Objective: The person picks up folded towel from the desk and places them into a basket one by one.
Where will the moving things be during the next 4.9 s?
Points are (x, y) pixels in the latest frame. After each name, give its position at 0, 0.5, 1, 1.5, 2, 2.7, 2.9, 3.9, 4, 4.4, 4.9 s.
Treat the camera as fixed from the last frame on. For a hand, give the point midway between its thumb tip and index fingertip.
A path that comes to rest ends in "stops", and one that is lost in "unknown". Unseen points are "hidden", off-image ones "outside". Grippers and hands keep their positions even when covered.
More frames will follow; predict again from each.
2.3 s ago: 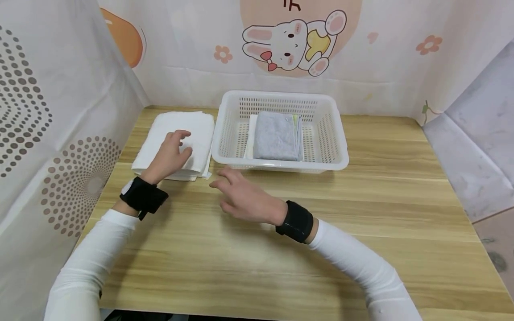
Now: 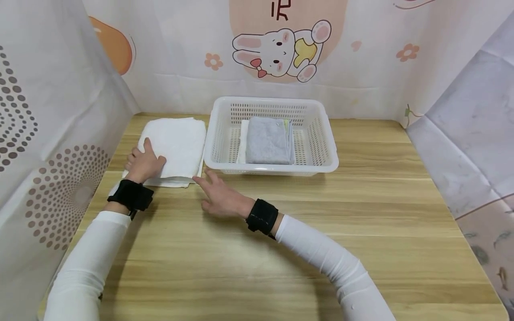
folded white towel: (170, 150) (170, 151) (170, 154) (169, 157) (169, 159) (169, 162) (169, 163) (169, 169) (168, 170) stops
left hand: (154, 146) (154, 148) (153, 152) (152, 156) (151, 159) (150, 161) (150, 162) (150, 168) (150, 168) (150, 171) (150, 173)

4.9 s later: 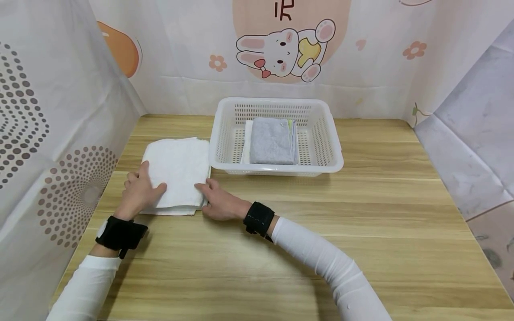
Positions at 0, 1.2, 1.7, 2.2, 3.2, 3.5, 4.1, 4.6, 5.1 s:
folded white towel: (174, 174) (174, 177) (175, 180) (177, 183) (179, 189) (179, 190) (180, 192) (180, 194) (182, 197)
left hand: (155, 173) (149, 173) (150, 175) (152, 177) (155, 182) (155, 183) (153, 183) (157, 187) (159, 191)
right hand: (202, 197) (203, 201) (203, 206) (205, 208) (210, 205) (212, 200) (214, 194) (210, 199) (213, 205)

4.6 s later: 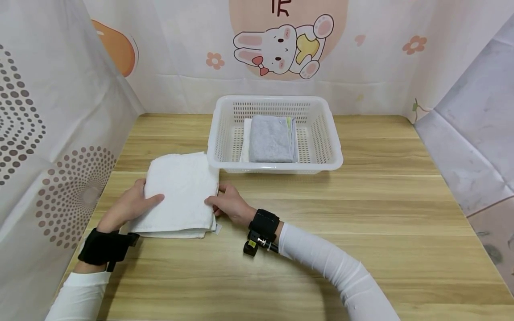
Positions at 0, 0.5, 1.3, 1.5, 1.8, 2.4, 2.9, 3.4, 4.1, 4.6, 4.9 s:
folded white towel: (179, 193) (181, 197) (183, 203) (184, 207) (187, 210) (193, 214) (195, 215) (198, 215) (202, 216) (206, 216) (208, 216)
left hand: (156, 187) (158, 191) (160, 196) (161, 198) (163, 200) (171, 201) (173, 203) (175, 204) (179, 204) stops
right hand: (209, 198) (212, 204) (215, 213) (214, 219) (217, 226) (225, 229) (226, 229) (229, 229) (233, 229) stops

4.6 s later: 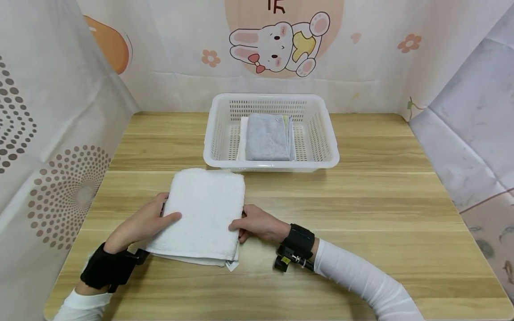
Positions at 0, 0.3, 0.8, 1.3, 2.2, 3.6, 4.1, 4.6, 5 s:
folded white towel: (202, 215) (204, 215) (207, 215) (210, 214) (214, 216) (223, 221) (229, 224) (232, 225) (235, 226)
left hand: (178, 204) (179, 205) (183, 204) (186, 206) (193, 206) (203, 212) (207, 215) (211, 216) (213, 217)
right hand: (233, 227) (233, 226) (236, 223) (237, 219) (242, 214) (251, 220) (257, 222) (261, 224) (264, 225)

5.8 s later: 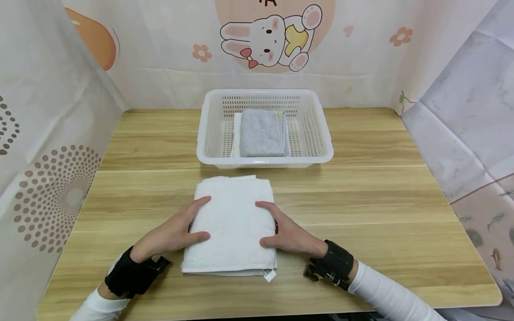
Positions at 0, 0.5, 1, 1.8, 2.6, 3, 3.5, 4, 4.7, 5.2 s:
folded white towel: (232, 224) (236, 225) (241, 227) (247, 226) (252, 228) (253, 226) (253, 215) (255, 195) (260, 152) (261, 130)
left hand: (213, 216) (219, 219) (224, 219) (230, 220) (234, 222) (234, 222) (232, 213) (232, 194) (238, 149) (238, 124)
right hand: (262, 223) (267, 224) (272, 225) (278, 226) (282, 228) (283, 226) (287, 217) (289, 199) (296, 156) (297, 132)

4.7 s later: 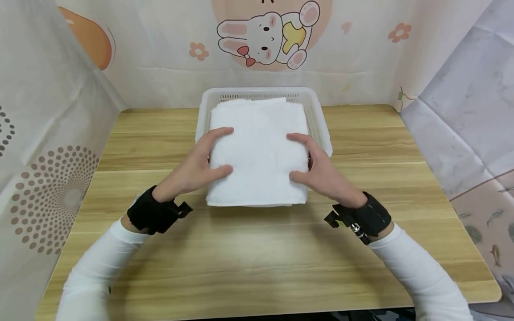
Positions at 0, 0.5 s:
folded white towel: (258, 152) (259, 128)
left hand: (236, 149) (236, 123)
right hand: (294, 155) (296, 131)

